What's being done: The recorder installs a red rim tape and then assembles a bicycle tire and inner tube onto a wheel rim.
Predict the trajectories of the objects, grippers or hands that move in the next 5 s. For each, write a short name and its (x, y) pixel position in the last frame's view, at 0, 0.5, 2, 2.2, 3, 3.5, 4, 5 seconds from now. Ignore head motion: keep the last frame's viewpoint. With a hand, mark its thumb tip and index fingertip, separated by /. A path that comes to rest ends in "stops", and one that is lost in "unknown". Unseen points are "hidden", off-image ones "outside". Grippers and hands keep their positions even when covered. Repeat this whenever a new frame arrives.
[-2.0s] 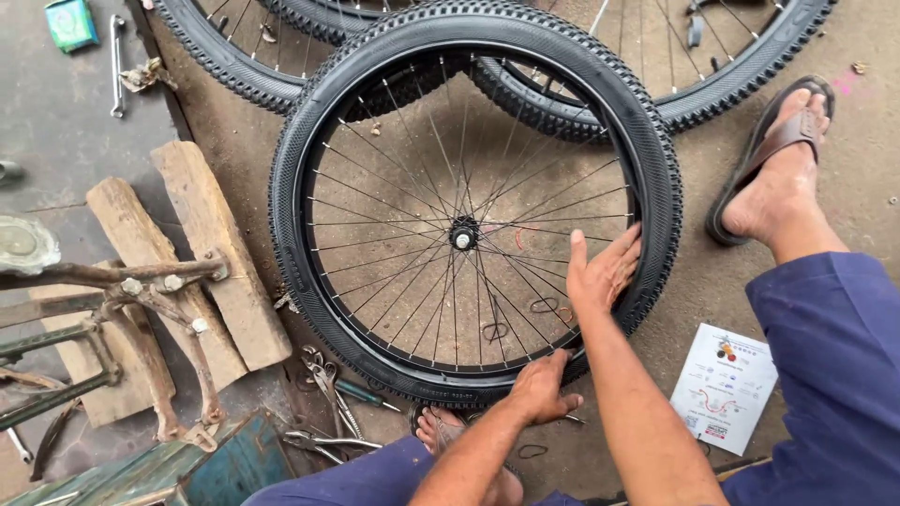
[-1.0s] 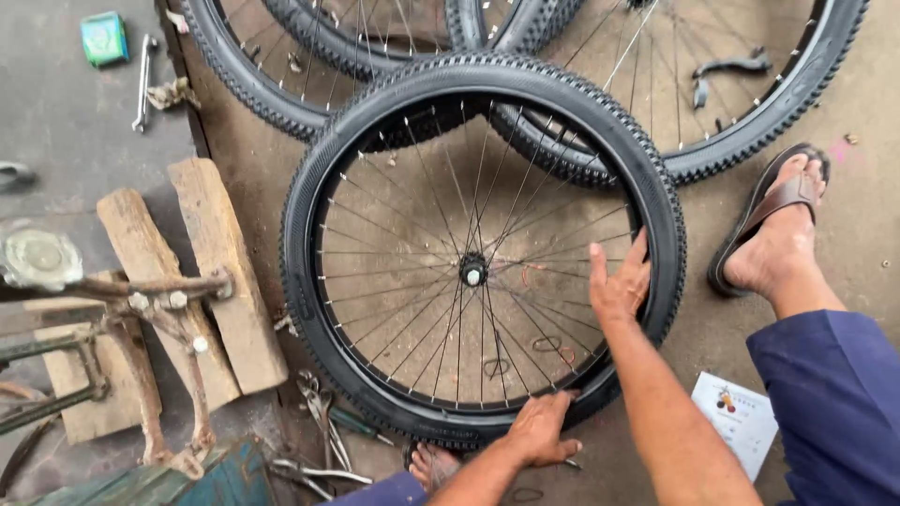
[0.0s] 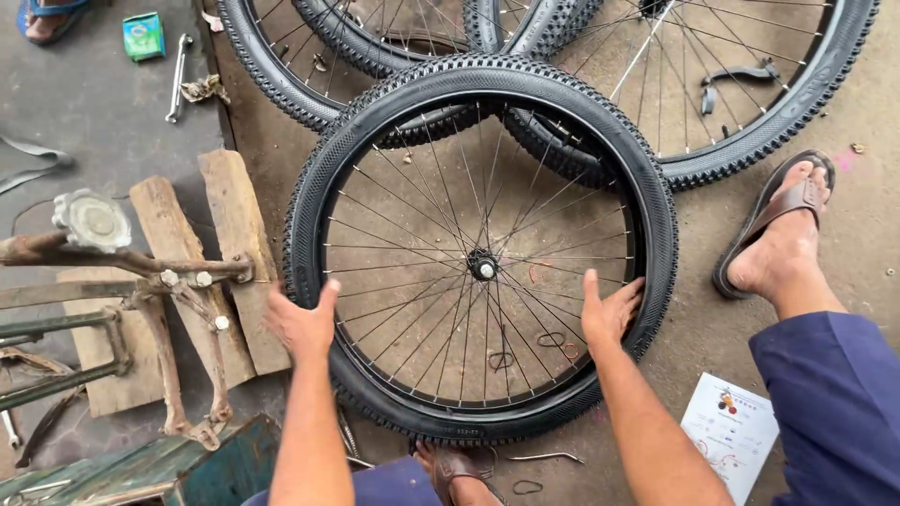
bicycle wheel with black knobby tire: (481, 259) (482, 256) (650, 373) (606, 314) (592, 268) (685, 327) (661, 276) (635, 292)
left hand: (322, 281)/(276, 281) (337, 301)/(314, 286) outside/(431, 429) (506, 481)/(447, 378) (623, 435)/(516, 296) outside/(386, 441) outside/(434, 375) outside/(422, 389)
right hand: (591, 273)/(647, 280) (570, 304)/(628, 324) (569, 456)/(574, 410) (405, 475)/(378, 424) (412, 399)/(403, 377) (573, 389)/(550, 329) (408, 433)/(414, 387) (436, 417)/(437, 383)

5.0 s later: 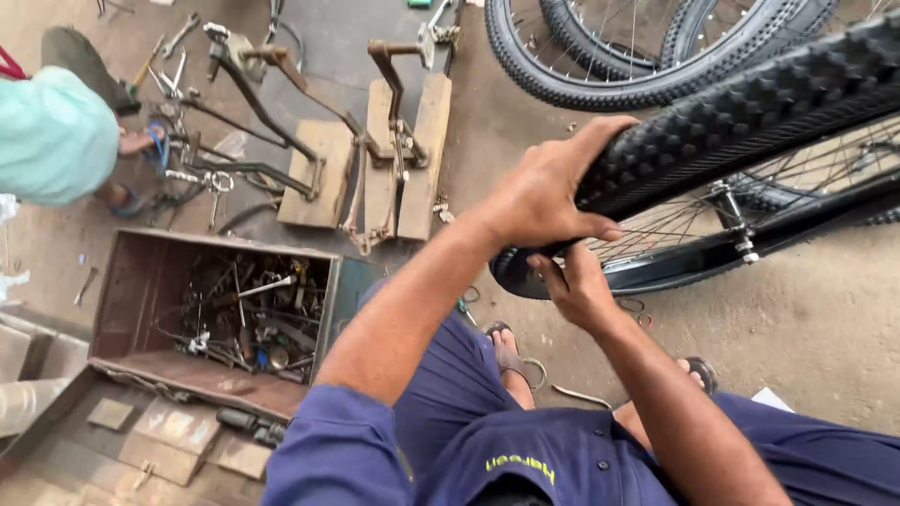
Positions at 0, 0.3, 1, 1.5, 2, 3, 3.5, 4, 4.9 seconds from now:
bicycle wheel with black knobby tire: (728, 197) (766, 183) (741, 199) (764, 182) (757, 212) (731, 203) (745, 211) (751, 206) (761, 198)
bent metal tire lever: (581, 396) (581, 396) (581, 396) (581, 396) (581, 396) (581, 396) (581, 396) (546, 380) (582, 236)
left hand: (623, 243)/(637, 116) (630, 257)/(589, 119) (692, 211)/(705, 90) (608, 187)/(621, 97) (637, 222)/(674, 128) (693, 191)/(724, 72) (680, 180)/(646, 129) unknown
right hand: (538, 259)/(550, 237) (707, 191)/(701, 187) (552, 237)/(559, 222) (680, 224)/(726, 198) (556, 221)/(576, 197) (541, 235)/(537, 237) (655, 172)/(654, 189) (557, 385)/(559, 383) (578, 237)/(567, 249)

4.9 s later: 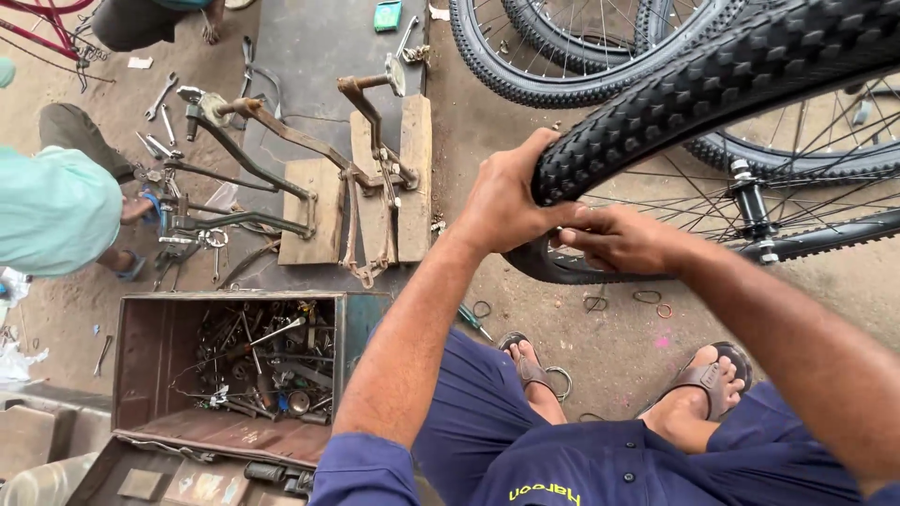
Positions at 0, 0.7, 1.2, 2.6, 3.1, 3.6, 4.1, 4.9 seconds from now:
bicycle wheel with black knobby tire: (742, 176) (745, 176) (713, 164) (729, 167) (771, 139) (817, 108) (634, 168) outside
bent metal tire lever: (565, 243) (574, 282) (557, 258) (559, 262) (599, 379) stops
left hand: (580, 203)/(562, 144) (615, 223)/(601, 153) (617, 179)/(589, 150) (607, 201)/(580, 180) (633, 190)/(600, 150) (668, 238)/(614, 196) (513, 242)/(489, 234) (683, 361)/(684, 274)
right hand: (564, 241)/(556, 253) (562, 294)/(555, 292) (551, 264)/(549, 283) (539, 264)/(533, 275) (586, 280)/(613, 258) (695, 257)/(673, 262) (632, 309)/(659, 293) (736, 326)/(761, 309)

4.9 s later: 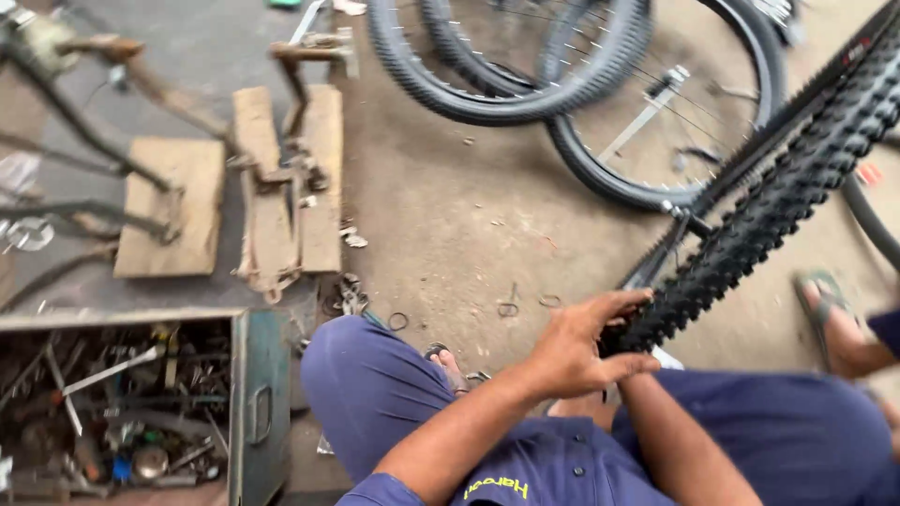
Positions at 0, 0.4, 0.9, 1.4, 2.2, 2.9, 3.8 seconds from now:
bicycle wheel with black knobby tire: (752, 204) (787, 215) (678, 213) (652, 207) (723, 270) (559, 262) (513, 228)
left hand: (653, 370)/(647, 293) (727, 403)/(709, 310) (646, 346)/(612, 306) (612, 355)/(576, 311) (646, 180)/(700, 135) (474, 188)/(438, 139) (389, 299)/(364, 298)
right hand: (613, 336)/(629, 321) (611, 331)/(627, 318) (581, 314)/(588, 309) (598, 310)/(598, 318) (838, 360)/outside (554, 304)/(565, 278) (521, 296)/(549, 267)

